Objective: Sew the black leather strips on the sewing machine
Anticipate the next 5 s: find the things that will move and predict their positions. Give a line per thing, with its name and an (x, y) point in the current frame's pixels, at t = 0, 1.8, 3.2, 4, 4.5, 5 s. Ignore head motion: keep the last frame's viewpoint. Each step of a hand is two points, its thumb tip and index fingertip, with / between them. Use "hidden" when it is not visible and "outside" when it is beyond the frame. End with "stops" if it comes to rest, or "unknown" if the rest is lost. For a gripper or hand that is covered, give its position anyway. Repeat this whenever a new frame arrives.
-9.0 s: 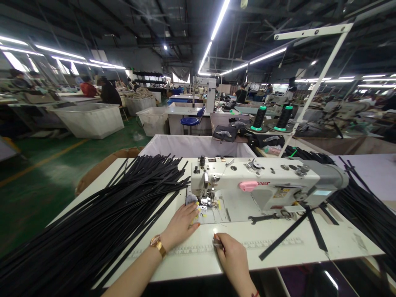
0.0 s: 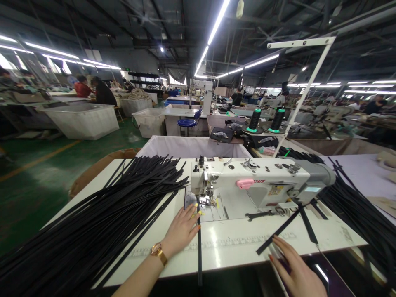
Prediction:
black leather strip: (278, 231) (295, 240) (200, 247) (198, 241) stops
small metal thread snips: hidden (236, 275) (212, 246) (204, 210) stops
left hand: (198, 226)/(202, 213) (198, 221)/(201, 209) (188, 211)/(194, 204) (192, 216)/(198, 207) stops
right hand: (273, 255)/(272, 240) (233, 266)/(227, 256) (204, 243)/(201, 231) (198, 214)/(196, 206) stops

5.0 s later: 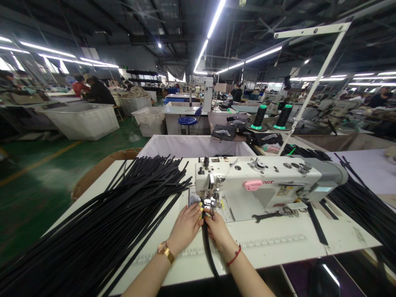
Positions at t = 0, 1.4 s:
black leather strip: (207, 247) (206, 225)
small metal thread snips: (211, 214) (218, 232)
left hand: (200, 219)/(205, 209) (194, 187)/(191, 188)
right hand: (205, 219)/(202, 210) (212, 232)/(208, 226)

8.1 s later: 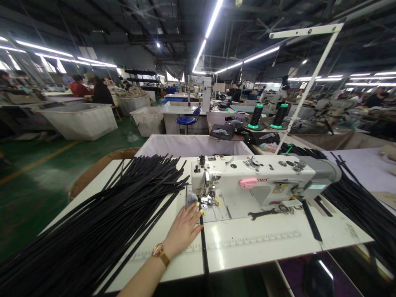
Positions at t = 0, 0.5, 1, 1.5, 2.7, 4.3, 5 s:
black leather strip: (204, 250) (204, 250) (204, 247) (201, 224) hidden hidden hidden
small metal thread snips: hidden hidden (227, 270) (222, 238) stops
left hand: (201, 226)/(203, 212) (200, 226)/(203, 212) (200, 225)/(203, 212) (200, 225)/(203, 212) (200, 224)/(202, 211) (196, 198)/(196, 198) (191, 211)/(196, 208)

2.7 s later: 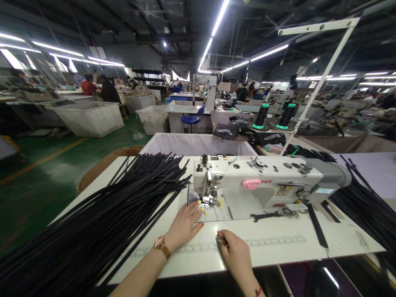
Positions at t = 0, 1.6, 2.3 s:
left hand: (201, 224)/(204, 210) (198, 197)/(198, 197) (193, 210)/(197, 207)

